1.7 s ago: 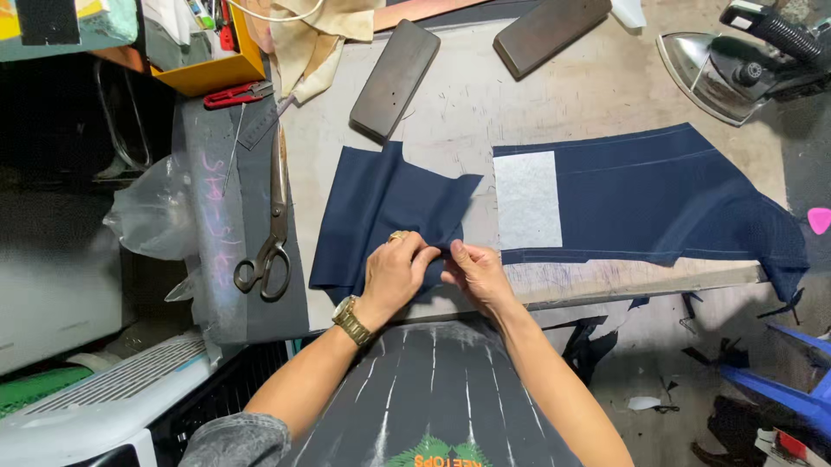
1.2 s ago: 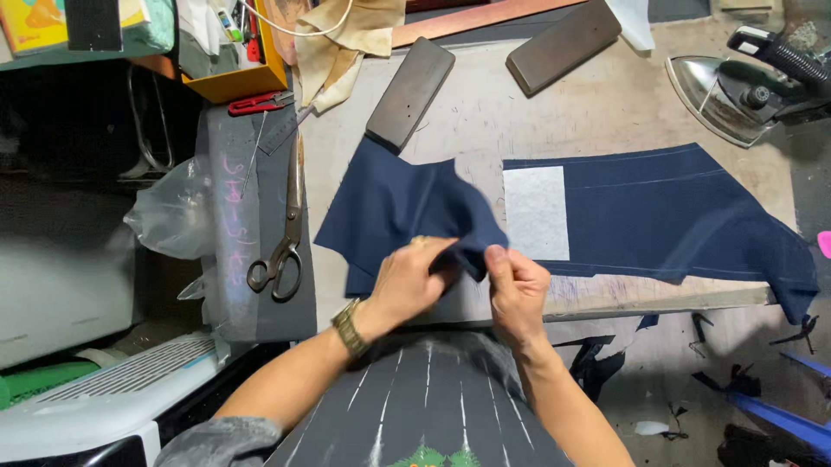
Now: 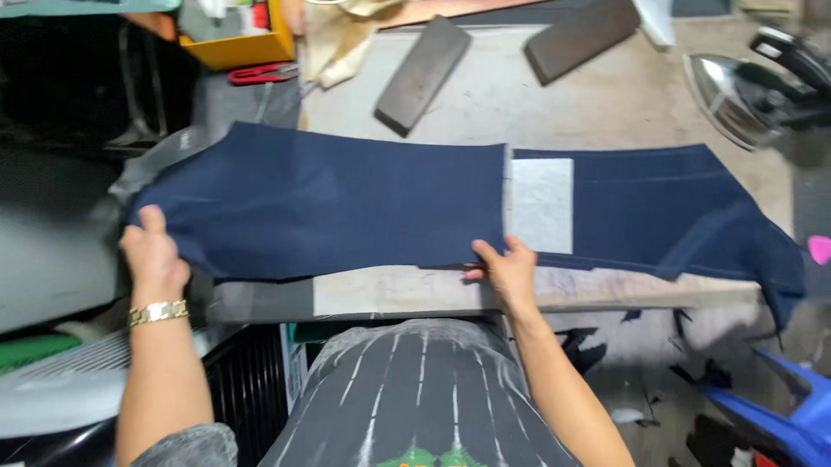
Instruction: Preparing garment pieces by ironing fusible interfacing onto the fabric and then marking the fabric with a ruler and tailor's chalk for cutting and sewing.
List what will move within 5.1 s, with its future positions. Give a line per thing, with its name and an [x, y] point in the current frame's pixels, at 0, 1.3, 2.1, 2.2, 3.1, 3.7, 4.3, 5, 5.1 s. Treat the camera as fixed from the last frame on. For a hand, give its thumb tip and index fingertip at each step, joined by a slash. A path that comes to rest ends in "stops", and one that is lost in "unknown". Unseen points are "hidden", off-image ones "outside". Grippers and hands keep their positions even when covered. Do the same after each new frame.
white interfacing piece: [656, 22] [604, 106] [471, 191] [472, 190] [472, 197] [442, 172] [466, 183] [460, 187] [460, 187]
left hand: [149, 209]/[162, 225] [549, 200]/[524, 176] [455, 190]/[438, 204] [456, 188]/[437, 198] [450, 219]/[436, 226] [442, 178]/[440, 145] [451, 200]/[440, 173] [449, 232]/[448, 196] [449, 232]/[449, 197]
right hand: [476, 242]/[500, 240] [594, 147]/[585, 134] [485, 215]/[497, 207] [487, 217]/[498, 207] [492, 229]/[500, 213] [469, 175]/[470, 169] [470, 237]/[472, 231] [476, 259]/[476, 252] [494, 243]/[490, 237]

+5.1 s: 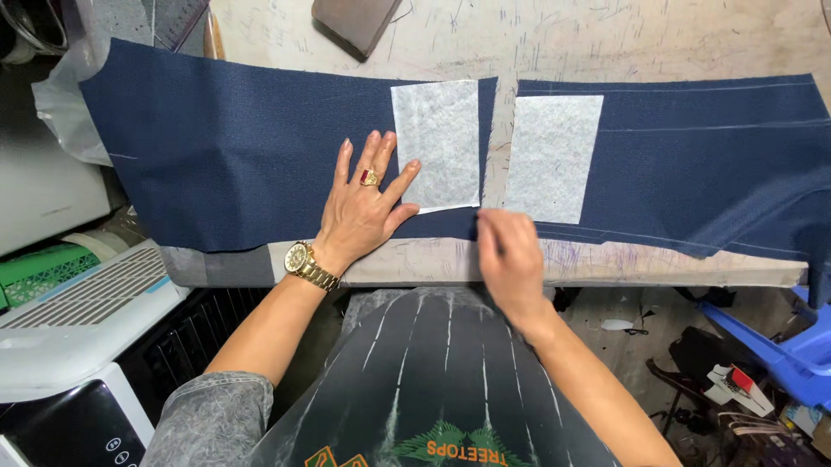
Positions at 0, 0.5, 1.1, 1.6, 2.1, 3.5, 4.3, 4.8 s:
white interfacing piece: [438, 144] [440, 144] [442, 151] [446, 157] stops
left hand: [421, 205]/[421, 160] [422, 208]/[428, 162] [426, 188]/[428, 141] [428, 192]/[434, 144] [430, 195]/[434, 142] [425, 195]/[425, 145] [437, 190]/[441, 145] [436, 186]/[440, 142]
right hand: [475, 225]/[471, 217] [472, 214]/[480, 211] [461, 219]/[455, 213] [461, 221]/[457, 219] [464, 221]/[462, 215] [601, 215]/[608, 208] [626, 212]/[632, 202] [639, 240]/[646, 220]

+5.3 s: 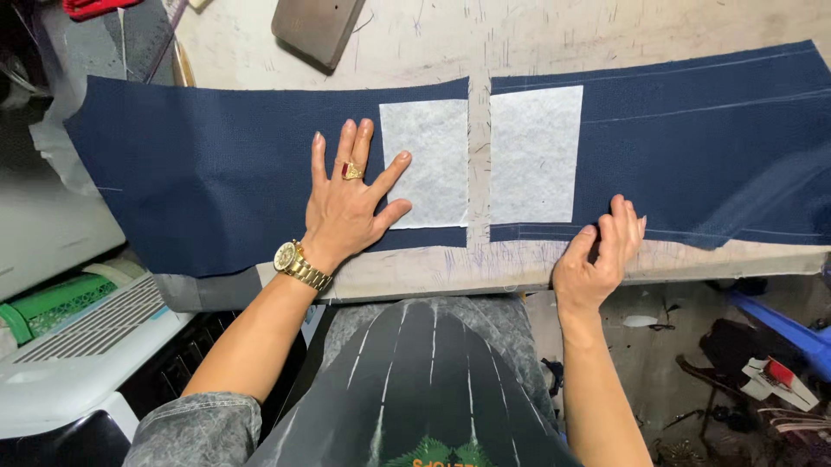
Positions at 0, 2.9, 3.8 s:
steam iron: hidden [821, 37] [420, 123]
left hand: [413, 201]/[412, 153] [309, 163]/[295, 136] [357, 253]/[364, 244]
right hand: [594, 227]/[600, 214] outside [344, 141]/[394, 110]

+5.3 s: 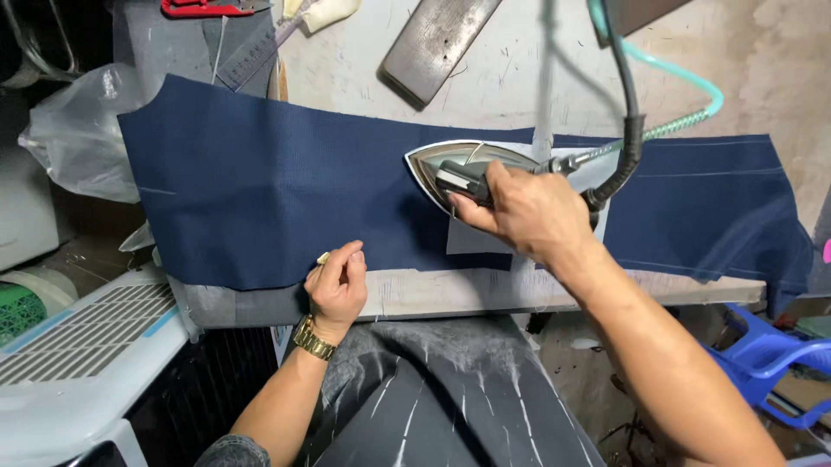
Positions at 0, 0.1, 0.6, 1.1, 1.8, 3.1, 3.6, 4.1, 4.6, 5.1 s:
chalk-marked navy fabric piece with interfacing: [682, 208] [682, 208] [682, 208] [682, 208] [722, 206] [712, 194] stops
steam iron: [496, 188] [496, 181] [508, 171] [508, 171] [508, 171] [499, 168] [480, 193] [497, 168] [498, 166] [492, 162]
dark rectangular tailor's weight: [439, 43] [439, 43] [439, 43] [439, 43] [439, 43] [346, 191] [348, 208] [352, 235] stops
left hand: [353, 254]/[360, 246] [353, 253]/[360, 245] [355, 249]/[360, 241] [346, 251]/[348, 241] [341, 252]/[346, 242] [372, 219]/[333, 180] [374, 238]/[340, 207] [373, 258]/[346, 239] [368, 259]/[348, 247] [368, 265]/[354, 255]
right hand: [454, 204]/[499, 202] [458, 198]/[503, 192] [730, 156]/[715, 137] [704, 164]/[742, 137] [824, 145]/outside [494, 176]/[529, 172] [440, 215]/[486, 202] [458, 189]/[507, 174] [464, 184]/[511, 170] [461, 187]/[506, 164]

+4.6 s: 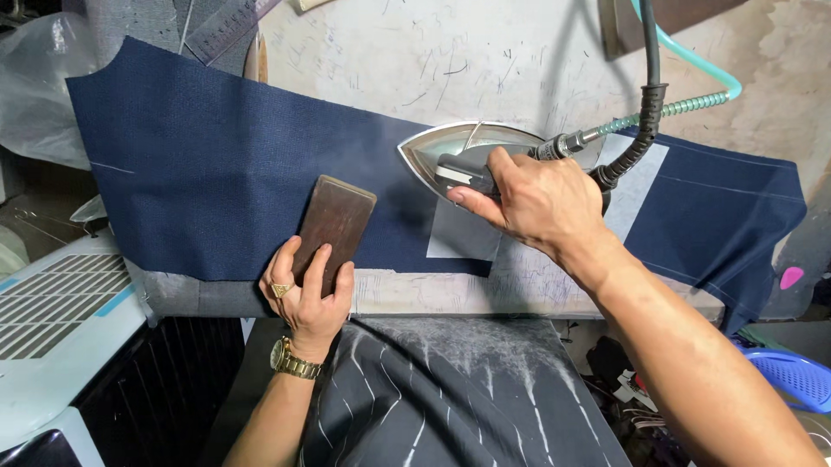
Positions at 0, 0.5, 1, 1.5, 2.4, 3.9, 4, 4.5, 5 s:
chalk-marked navy fabric piece with interfacing: [695, 214] [695, 214] [695, 214] [725, 220] [784, 118] [755, 119] [745, 130] [782, 232] [782, 232]
steam iron: [491, 171] [507, 176] [809, 278] stops
dark rectangular tailor's weight: [332, 233] [333, 234] [336, 254] stops
wooden ruler: outside outside outside outside outside outside outside [722, 161] [641, 233]
left hand: [349, 262]/[328, 248] [349, 269]/[335, 258] [658, 253]/[674, 239] [755, 108]/[744, 97] [773, 132]/[805, 118] outside outside [716, 252]/[686, 212] [647, 268]/[634, 279]
right hand: [456, 198]/[506, 187] [453, 203]/[502, 182] outside [772, 295]/[773, 276] [802, 150]/[825, 141] [735, 280]/[747, 268] [731, 293]/[748, 281] [744, 182]/[747, 174] outside

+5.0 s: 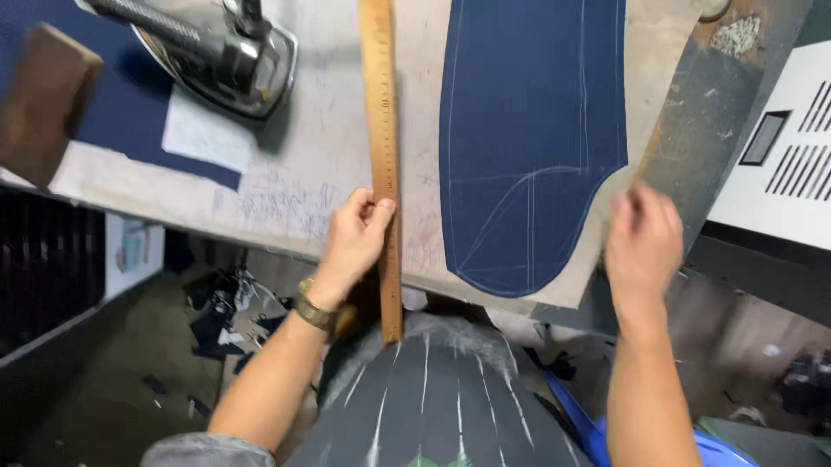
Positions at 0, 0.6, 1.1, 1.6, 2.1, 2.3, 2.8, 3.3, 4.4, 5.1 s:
wooden ruler: [383, 156] [408, 208] [443, 214] [443, 217] [442, 218] [442, 221] [443, 229] [443, 240] [445, 252] [445, 255]
pink tailor's chalk: [624, 291] [622, 293] [494, 225] [465, 183] [461, 182] [460, 182] [460, 201] [460, 200] [462, 224] [462, 235]
left hand: [385, 197]/[374, 211] [416, 239]/[410, 226] [444, 234]/[439, 220] [444, 234]/[436, 219] [443, 230]/[436, 218] [443, 231]/[435, 219] [445, 230]/[436, 222] [445, 245]/[438, 237] [447, 254]/[439, 246] [447, 259]/[442, 249]
right hand: [606, 198]/[617, 183] [612, 289]/[631, 287] [494, 233]/[500, 218] [463, 180]/[464, 181] [457, 178]/[459, 180] [456, 178]/[458, 183] [458, 198]/[460, 205] [457, 197]/[459, 202] [459, 221]/[461, 227] [459, 238]/[462, 240]

